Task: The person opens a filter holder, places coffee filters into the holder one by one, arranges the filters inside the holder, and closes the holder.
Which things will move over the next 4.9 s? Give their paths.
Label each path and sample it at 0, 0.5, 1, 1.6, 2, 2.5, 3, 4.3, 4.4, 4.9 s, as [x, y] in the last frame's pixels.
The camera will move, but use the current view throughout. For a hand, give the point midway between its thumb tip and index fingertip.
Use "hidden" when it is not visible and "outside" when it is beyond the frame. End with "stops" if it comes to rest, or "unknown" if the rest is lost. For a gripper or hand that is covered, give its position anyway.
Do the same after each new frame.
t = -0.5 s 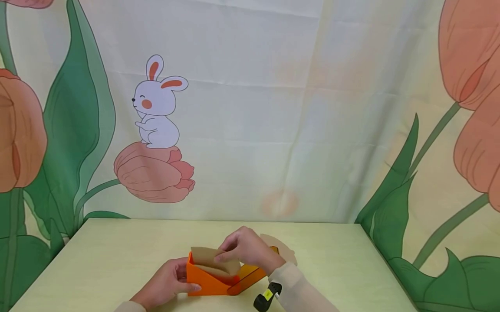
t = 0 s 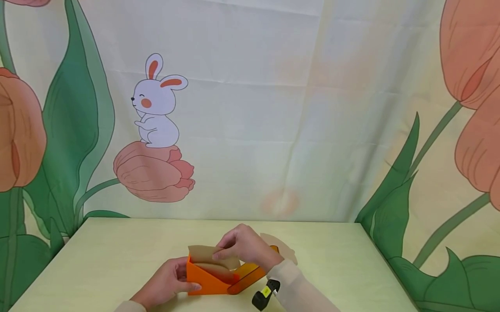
brown paper coffee filter: [211, 257] [209, 260] [209, 263] [210, 259] [210, 260] [211, 261] [212, 268] hidden hidden hidden
right hand: [212, 245] [212, 249] [212, 253] [212, 250] [213, 251] [213, 250] [215, 256] [256, 221] [260, 223] [267, 233]

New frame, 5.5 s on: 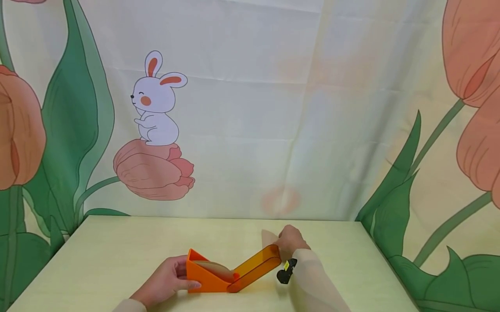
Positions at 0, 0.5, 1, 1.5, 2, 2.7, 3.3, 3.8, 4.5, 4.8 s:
brown paper coffee filter: [272, 240] [273, 239] [276, 239] [279, 240] [277, 235] [261, 231] [240, 235] [227, 246] [221, 254] [218, 255]
right hand: [267, 234] [268, 233] [273, 234] [271, 226] [268, 222] [255, 220] [237, 222] [224, 231] [217, 238] [216, 240]

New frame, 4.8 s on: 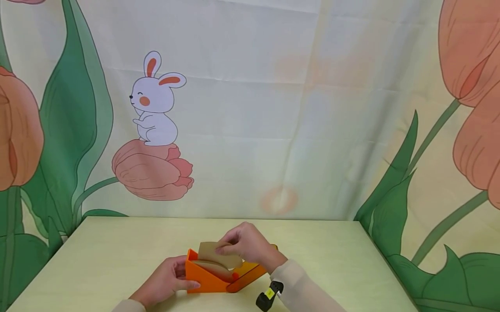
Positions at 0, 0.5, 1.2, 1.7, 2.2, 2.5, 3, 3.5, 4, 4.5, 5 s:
brown paper coffee filter: [217, 255] [215, 257] [211, 260] [211, 267] hidden hidden hidden hidden hidden hidden hidden
right hand: [215, 240] [213, 244] [212, 250] [210, 255] [206, 261] [208, 261] [218, 249] [249, 240] [261, 246] [263, 242] [254, 236]

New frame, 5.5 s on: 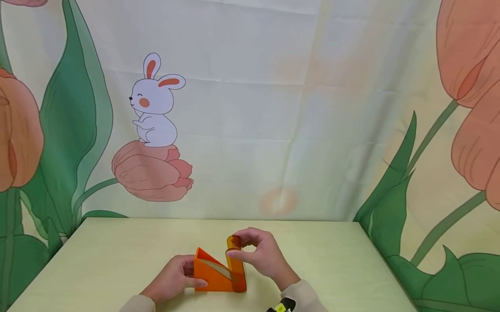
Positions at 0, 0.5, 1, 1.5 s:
right hand: [227, 235] [206, 238] [201, 241] [200, 242]

